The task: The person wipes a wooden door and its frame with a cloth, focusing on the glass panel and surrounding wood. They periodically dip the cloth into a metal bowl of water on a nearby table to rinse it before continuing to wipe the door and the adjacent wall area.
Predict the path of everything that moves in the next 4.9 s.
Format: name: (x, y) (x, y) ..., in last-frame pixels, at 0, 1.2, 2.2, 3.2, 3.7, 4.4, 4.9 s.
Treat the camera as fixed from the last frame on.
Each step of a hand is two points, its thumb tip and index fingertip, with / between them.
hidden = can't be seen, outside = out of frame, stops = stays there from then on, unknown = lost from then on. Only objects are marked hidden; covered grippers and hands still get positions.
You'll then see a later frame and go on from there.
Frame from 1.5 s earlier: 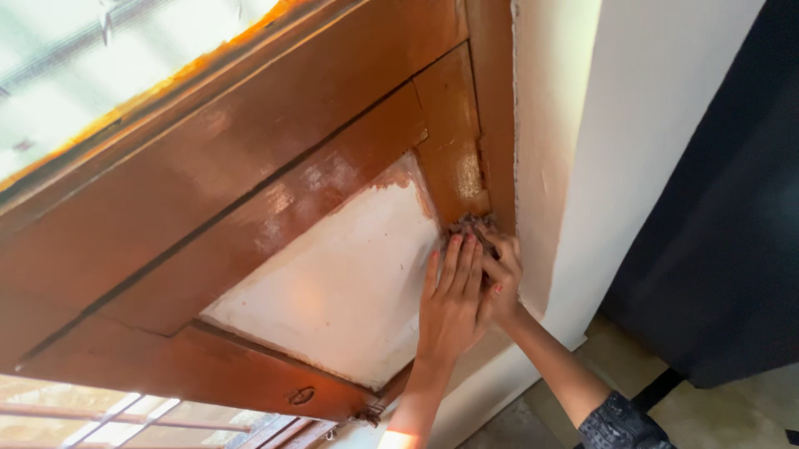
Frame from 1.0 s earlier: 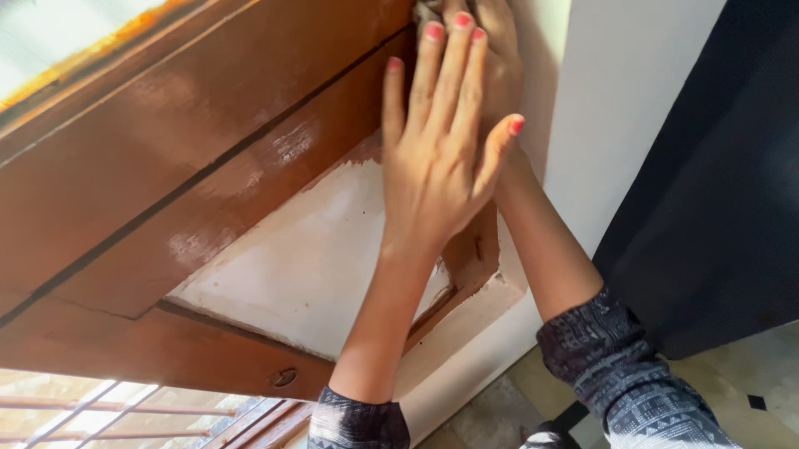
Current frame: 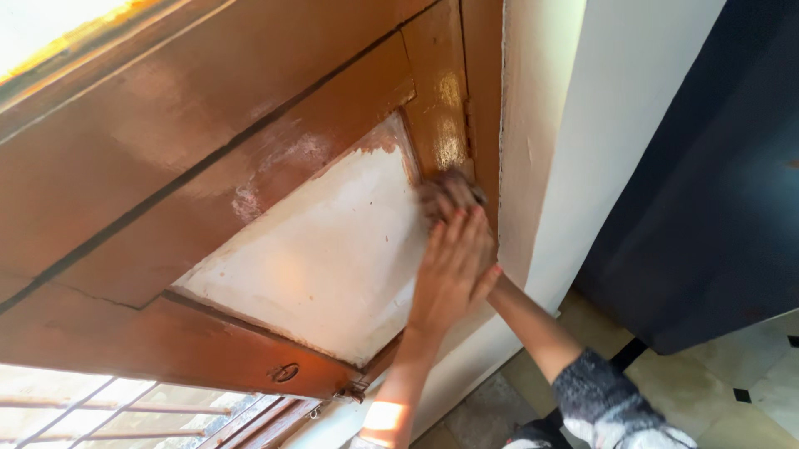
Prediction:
crumpled grey-brown cloth: (447, 196) (487, 180) (457, 214) (323, 219) (300, 282) (294, 235) (393, 330)
left hand: (499, 261)/(481, 217) (513, 231)/(505, 195) (473, 272)/(455, 232) (339, 323)/(286, 283) (336, 345)/(289, 320) (343, 307)/(301, 278) (409, 368)/(390, 342)
right hand: (440, 222)/(450, 188) (463, 211)/(489, 179) (436, 262)/(437, 229) (284, 237)/(311, 187) (284, 334)/(262, 314) (293, 278)/(290, 268) (413, 349)/(391, 339)

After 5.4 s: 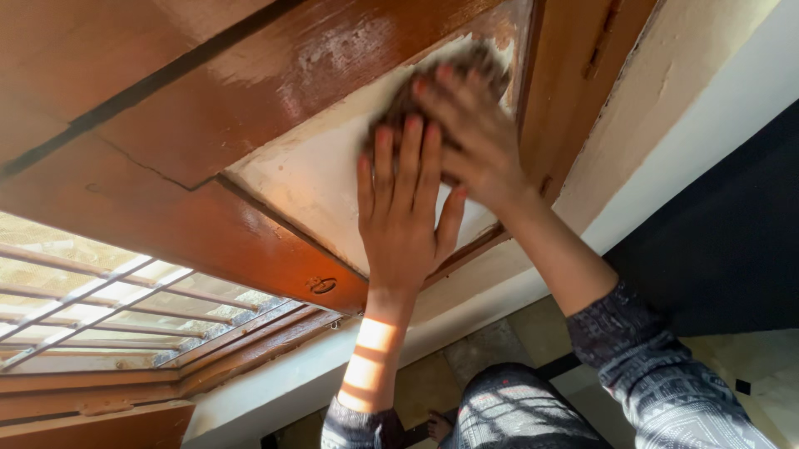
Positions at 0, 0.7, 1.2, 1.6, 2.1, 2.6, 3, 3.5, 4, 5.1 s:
crumpled grey-brown cloth: (434, 97) (472, 179) (503, 60) (380, 129) (386, 248) (410, 252) (421, 102) (463, 219) (521, 51) (500, 211)
left hand: (454, 187)/(428, 140) (495, 225)/(484, 182) (501, 169)/(473, 106) (390, 229)/(338, 166) (407, 290)/(368, 266) (434, 293)/(398, 262) (477, 185)/(420, 125) (486, 269)/(458, 227) (534, 137)/(519, 58) (512, 261)/(504, 226)
right hand: (415, 154)/(416, 141) (488, 219)/(479, 170) (490, 61)/(526, 11) (364, 134)/(386, 92) (373, 282)/(366, 262) (403, 277)/(397, 264) (409, 152)/(414, 128) (455, 254)/(454, 235) (504, 57)/(525, 17) (485, 225)/(504, 202)

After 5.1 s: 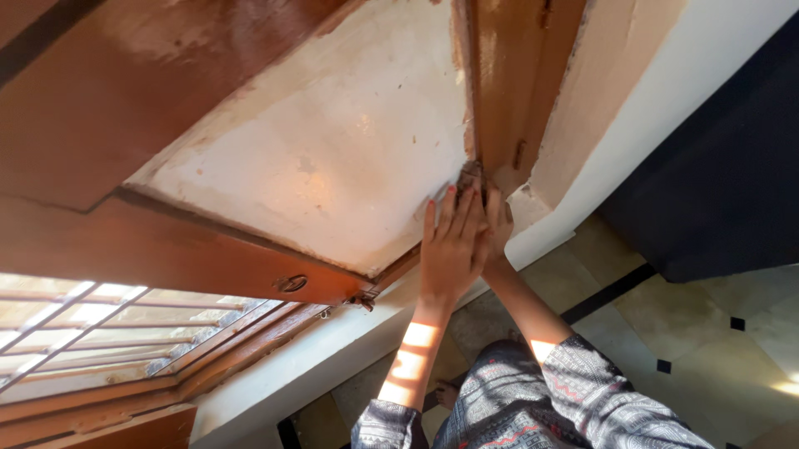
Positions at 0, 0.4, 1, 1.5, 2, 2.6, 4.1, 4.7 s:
crumpled grey-brown cloth: (471, 181) (455, 225) (428, 258) (478, 217) (402, 271) (371, 327) (335, 288) (331, 288)
left hand: (487, 232)/(475, 196) (445, 274)/(438, 246) (413, 286)/(406, 271) (456, 269)/(448, 249) (399, 296)/(399, 286) (365, 324)/(371, 310) (291, 338)/(277, 316) (289, 311)/(277, 298)
right hand: (457, 196)/(474, 170) (449, 237)/(455, 223) (419, 278)/(411, 257) (471, 232)/(469, 226) (404, 290)/(399, 275) (408, 333)/(378, 302) (334, 301)/(305, 298) (341, 298)/(307, 296)

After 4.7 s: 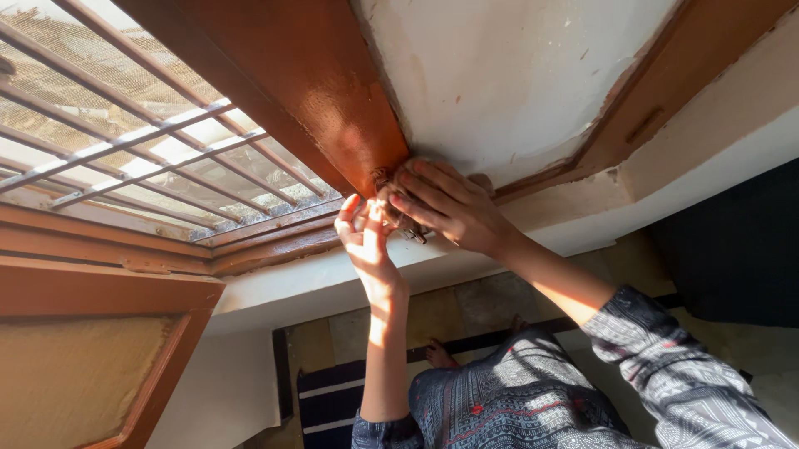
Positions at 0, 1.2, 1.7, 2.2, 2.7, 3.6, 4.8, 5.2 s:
crumpled grey-brown cloth: (418, 200) (415, 243) (437, 252) (459, 223) (532, 197) (573, 178) (731, 14) (639, 125)
left hand: (373, 209)/(359, 194) (394, 258)/(397, 248) (410, 259)/(414, 252) (448, 249)/(453, 242) (471, 245)/(477, 237) (523, 219)/(527, 212) (729, 133)/(724, 68) (661, 190)/(657, 147)
right hand: (422, 214)/(397, 199) (421, 250)/(406, 229) (437, 254)/(427, 240) (469, 235)/(465, 211) (528, 211)/(530, 189) (575, 180)/(599, 163) (704, 39)/outside (628, 138)/(666, 107)

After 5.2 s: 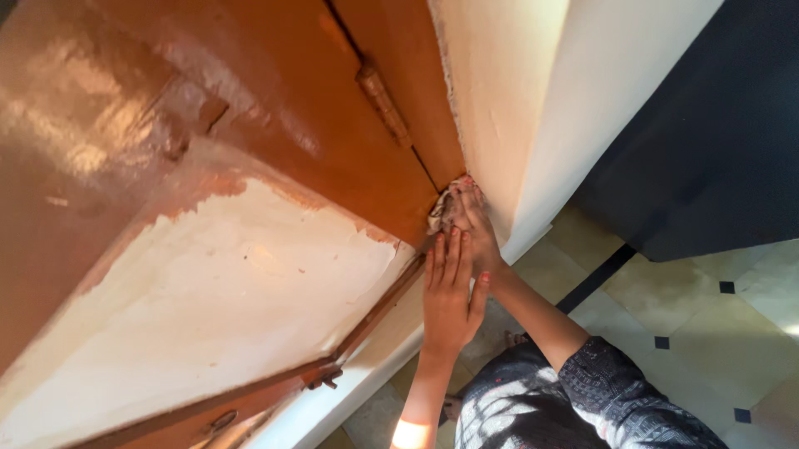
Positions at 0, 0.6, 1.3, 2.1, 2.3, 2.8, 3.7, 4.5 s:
crumpled grey-brown cloth: (449, 208) (465, 247) (373, 356) outside outside outside hidden outside
brown wooden window shutter with pale panel: (206, 231) (206, 231) (197, 268) (195, 215) (143, 259) (79, 250) outside outside
left hand: (485, 274)/(463, 236) (447, 336)/(435, 308) (219, 437)/(152, 439) outside/(143, 444) outside outside outside unknown
right hand: (448, 223)/(461, 185) (468, 249)/(468, 234) (374, 363)/(370, 339) outside outside outside unknown

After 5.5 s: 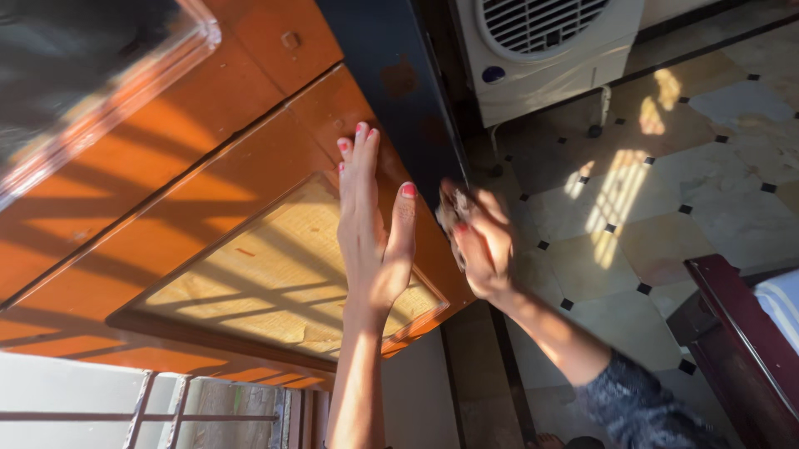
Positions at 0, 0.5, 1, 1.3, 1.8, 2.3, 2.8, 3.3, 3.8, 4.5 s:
crumpled grey-brown cloth: (454, 218) (326, 114) (394, 188) (409, 210) (413, 270) (409, 401) outside (353, 438) outside outside
brown wooden window shutter with pale panel: (243, 206) (233, 220) (348, 272) stops
left hand: (411, 185)/(371, 133) (367, 220)/(310, 184) (391, 226)/(362, 190) (409, 246)/(386, 214) (399, 323)/(381, 306) (400, 415)/(381, 415) outside outside outside outside
right hand: (461, 222)/(452, 191) (313, 149)/(298, 120) (382, 209)/(375, 195) (398, 238)/(395, 220) (412, 276)/(408, 265) (407, 379)/(396, 380) outside/(351, 446) outside/(340, 418) outside outside

